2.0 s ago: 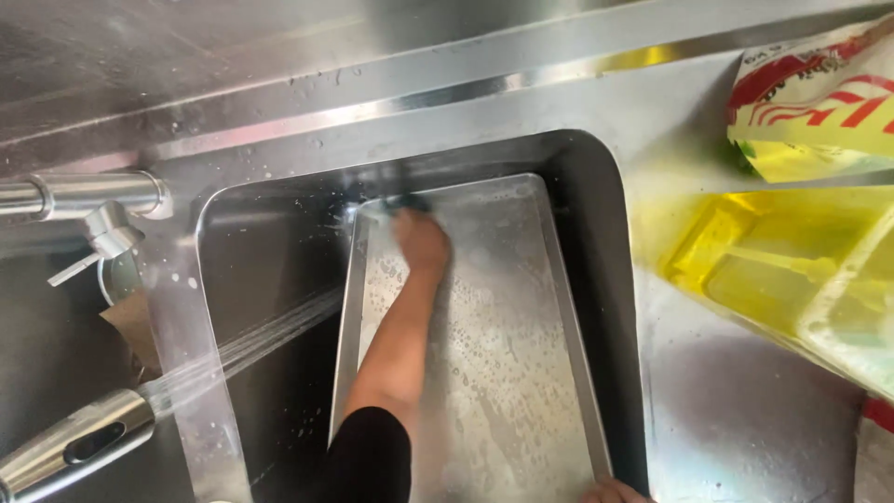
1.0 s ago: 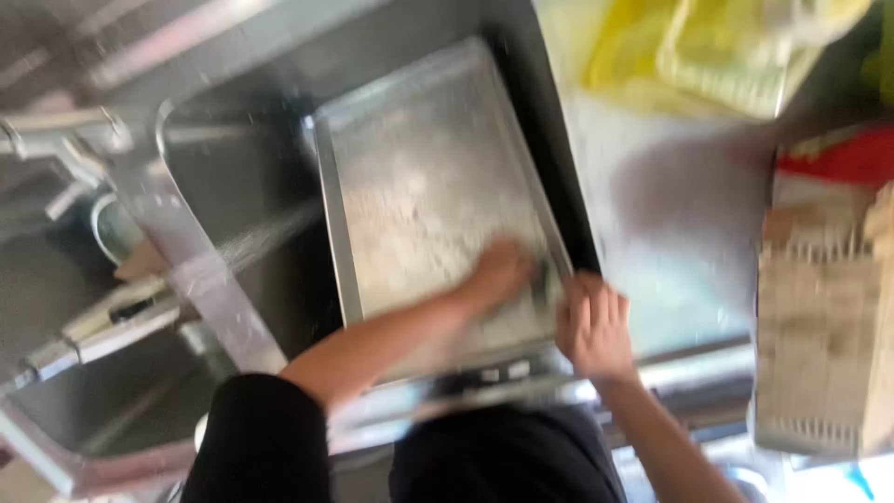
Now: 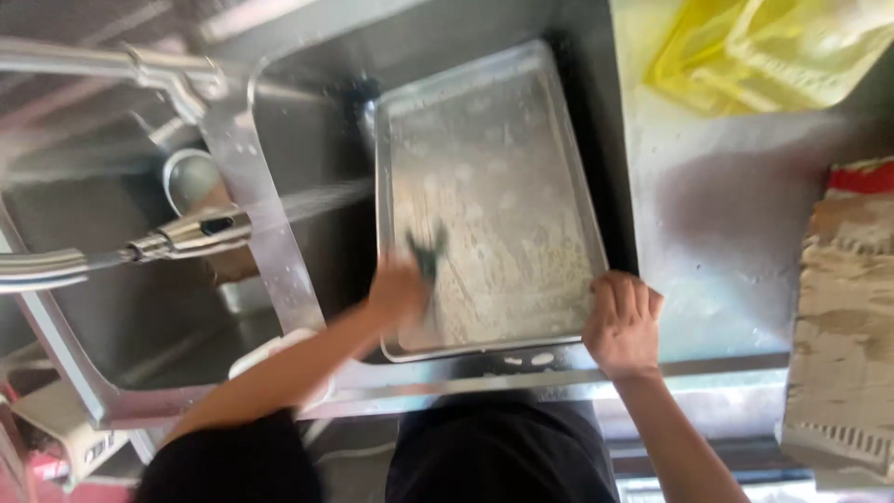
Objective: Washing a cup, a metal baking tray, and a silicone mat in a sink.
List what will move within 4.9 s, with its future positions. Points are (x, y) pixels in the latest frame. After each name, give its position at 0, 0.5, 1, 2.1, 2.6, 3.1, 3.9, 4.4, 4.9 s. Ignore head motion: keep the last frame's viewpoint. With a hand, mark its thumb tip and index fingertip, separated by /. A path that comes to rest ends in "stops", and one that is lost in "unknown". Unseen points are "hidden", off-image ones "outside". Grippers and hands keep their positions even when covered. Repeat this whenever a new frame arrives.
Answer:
metal baking tray: (486, 210) (459, 239) (440, 257) (440, 257) (440, 257) (440, 257) (440, 257) (443, 260) (417, 272)
dark green scouring pad: (426, 261) (479, 318) (251, 396) (238, 411) stops
chrome pull-out faucet sprayer: (200, 233) (200, 233) (216, 261) (214, 229) (214, 229) (214, 229) (179, 329) (226, 344) (198, 358)
left hand: (422, 270)/(406, 250) (448, 331)/(468, 311) (224, 445)/(203, 413) (287, 172)/(290, 168) (256, 185)/(253, 183) (272, 179)/(259, 172) (142, 312)/(169, 300) (169, 327)/(213, 316) (170, 331)/(200, 328)
right hand: (603, 301)/(595, 285) (581, 308)/(576, 297) (181, 171)/(186, 202) (268, 177)/(243, 196) (234, 182)/(214, 203) (252, 164)/(211, 192) (384, 248)/(383, 241) (483, 370)/(481, 361) (478, 380)/(454, 361)

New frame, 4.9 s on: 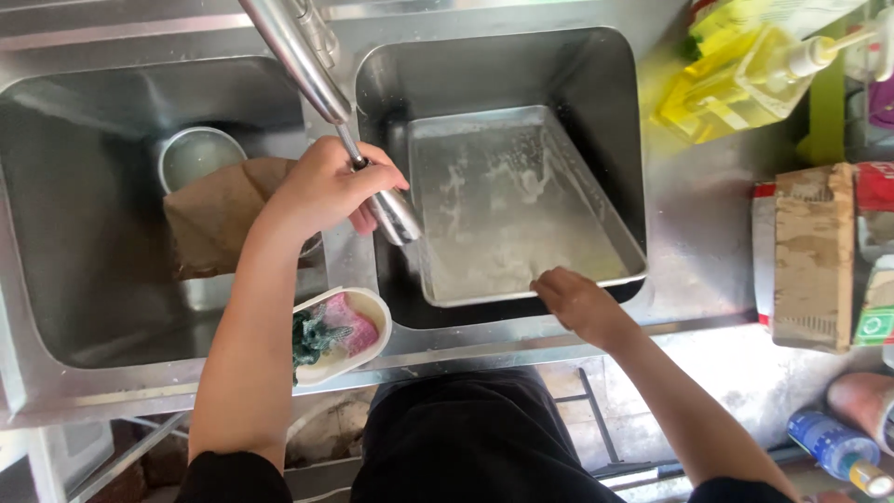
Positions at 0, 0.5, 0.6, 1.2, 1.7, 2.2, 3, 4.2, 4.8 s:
metal baking tray: (514, 210) (531, 198) (533, 196) (534, 192) (538, 186) (536, 189) (541, 189) (525, 183) (532, 169)
chrome pull-out faucet sprayer: (390, 212) (435, 196) (445, 191) (477, 133) (440, 179) (411, 150) (465, 173) (423, 105) (374, 94)
left hand: (394, 172)/(401, 184) (411, 161)/(421, 165) (422, 159)/(438, 162) (458, 116)/(473, 110) (433, 149)/(441, 153) (421, 136)/(416, 135) (451, 137)/(465, 139) (444, 93)/(444, 85) (320, 110)/(328, 98)
right hand: (553, 306)/(534, 290) (569, 272)/(549, 256) (567, 261)/(554, 248) (567, 252)/(554, 244) (564, 250)/(554, 241) (564, 249)/(555, 243) (565, 248)/(556, 241) (545, 251)/(532, 232) (547, 158)/(605, 131)

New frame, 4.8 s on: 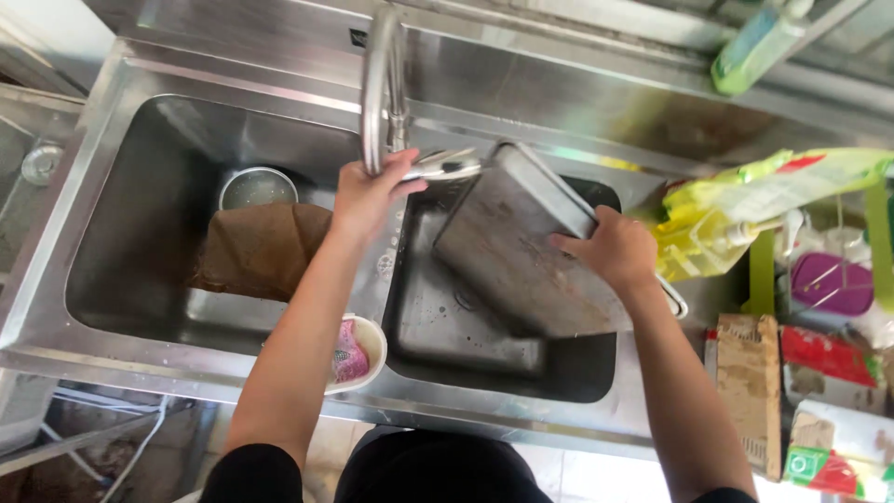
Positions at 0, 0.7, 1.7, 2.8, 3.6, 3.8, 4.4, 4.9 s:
metal baking tray: (538, 251) (526, 247) (549, 239) (558, 265) (514, 291) (523, 288) (533, 304) (537, 302)
chrome pull-out faucet sprayer: (444, 166) (501, 202) (466, 225) (467, 202) (433, 203) (456, 215) (473, 221) (460, 238)
left hand: (407, 164)/(412, 160) (463, 181)/(480, 184) (436, 211)/(443, 215) (432, 201)/(433, 205) (392, 192)/(398, 200) (406, 201)/(410, 206) (421, 205)/(426, 209) (428, 207)/(434, 212)
right hand: (551, 244)/(596, 237) (549, 194)/(563, 210) (594, 208)/(584, 213) (621, 246)/(610, 243) (556, 320)/(570, 300) (557, 337)/(554, 320) (562, 343)/(556, 330) (561, 336)/(537, 312)

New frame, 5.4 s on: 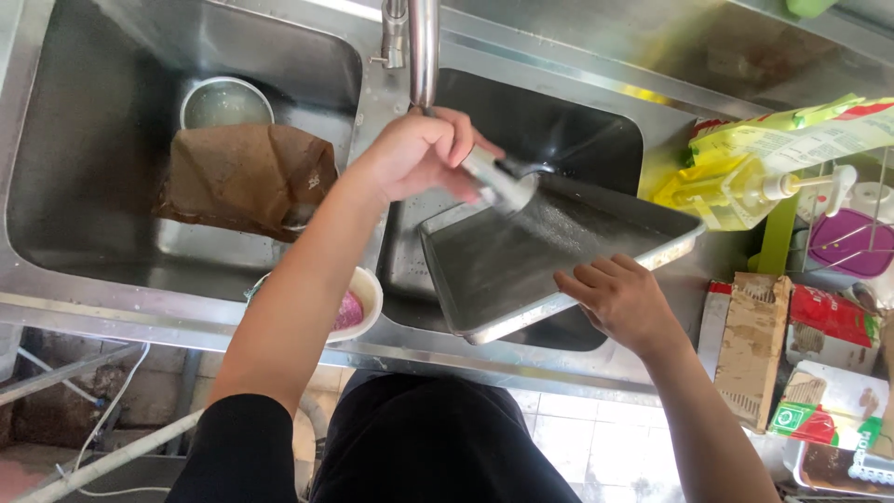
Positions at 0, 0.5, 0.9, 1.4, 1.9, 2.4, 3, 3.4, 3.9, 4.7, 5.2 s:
metal baking tray: (548, 254) (552, 255) (558, 260) (553, 266) (548, 274) (580, 252) (672, 242) (566, 275) (568, 249) (574, 253) (614, 267)
chrome pull-out faucet sprayer: (496, 180) (467, 183) (504, 158) (475, 161) (470, 162) (420, 135) (417, 157) (444, 145) (446, 194) (443, 159) (399, 148)
left hand: (441, 150)/(443, 157) (430, 157)/(434, 162) (458, 142)/(461, 150) (447, 138)/(450, 151) (446, 133)/(446, 146) (397, 107)/(404, 121) (389, 136)/(392, 145) (397, 121)/(405, 131) (398, 150)/(410, 157) (417, 139)/(428, 143) (378, 125)/(390, 118)
right hand: (575, 292)/(561, 277) (572, 290)/(558, 271) (578, 295)/(569, 280) (582, 307)/(577, 295) (593, 320)/(589, 302) (661, 286)/(697, 281) (786, 354)/(796, 328) (617, 360)/(651, 344) (565, 312)/(568, 298) (576, 309)/(579, 289) (672, 357)/(724, 350)

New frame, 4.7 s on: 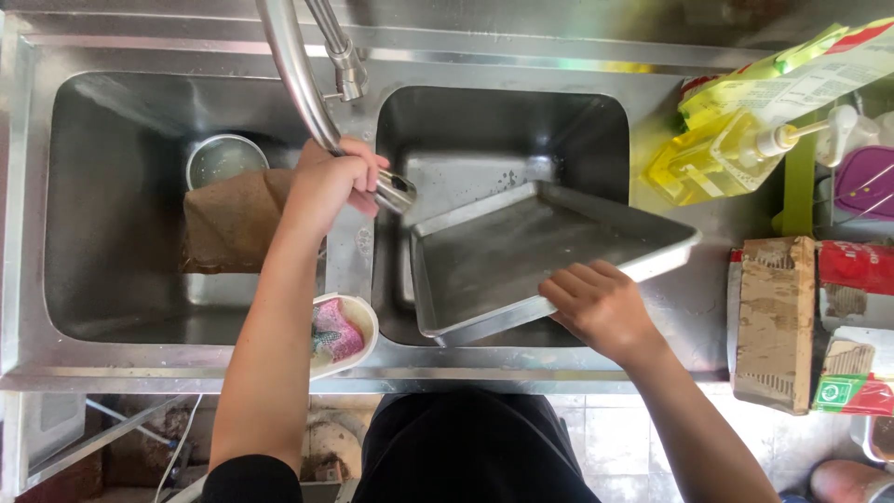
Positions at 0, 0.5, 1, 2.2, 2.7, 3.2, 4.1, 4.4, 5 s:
metal baking tray: (542, 258) (561, 289) (686, 319) outside outside outside outside outside outside
chrome pull-out faucet sprayer: (391, 189) (356, 184) (359, 168) hidden hidden hidden hidden hidden hidden
left hand: (361, 175)/(372, 177) (340, 162)/(351, 152) (363, 163)/(358, 156) unknown
right hand: (555, 316)/(550, 295) (649, 359)/(702, 345) (791, 446)/(868, 428) outside outside outside outside outside outside

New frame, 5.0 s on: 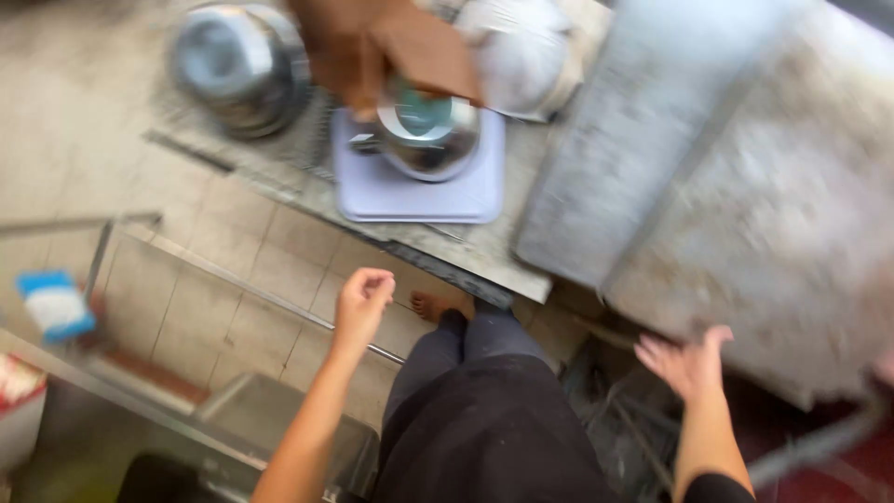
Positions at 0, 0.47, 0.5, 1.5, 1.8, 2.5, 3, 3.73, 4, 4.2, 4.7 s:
metal baking tray: (768, 224) (757, 249) (762, 253) (680, 161) (685, 151) (569, 252) hidden hidden hidden hidden hidden
left hand: (392, 282)/(392, 279) (318, 378)/(322, 375) (319, 380)/(325, 377) (520, 234)/(504, 223) (526, 247)/(516, 234) (389, 338)/(386, 331) outside outside outside outside outside
right hand: (734, 328)/(670, 328) (687, 330)/(659, 329) (692, 329)/(665, 329) (591, 279)/(566, 285) (605, 283)/(578, 297) (421, 265)/(427, 263) outside outside outside outside outside

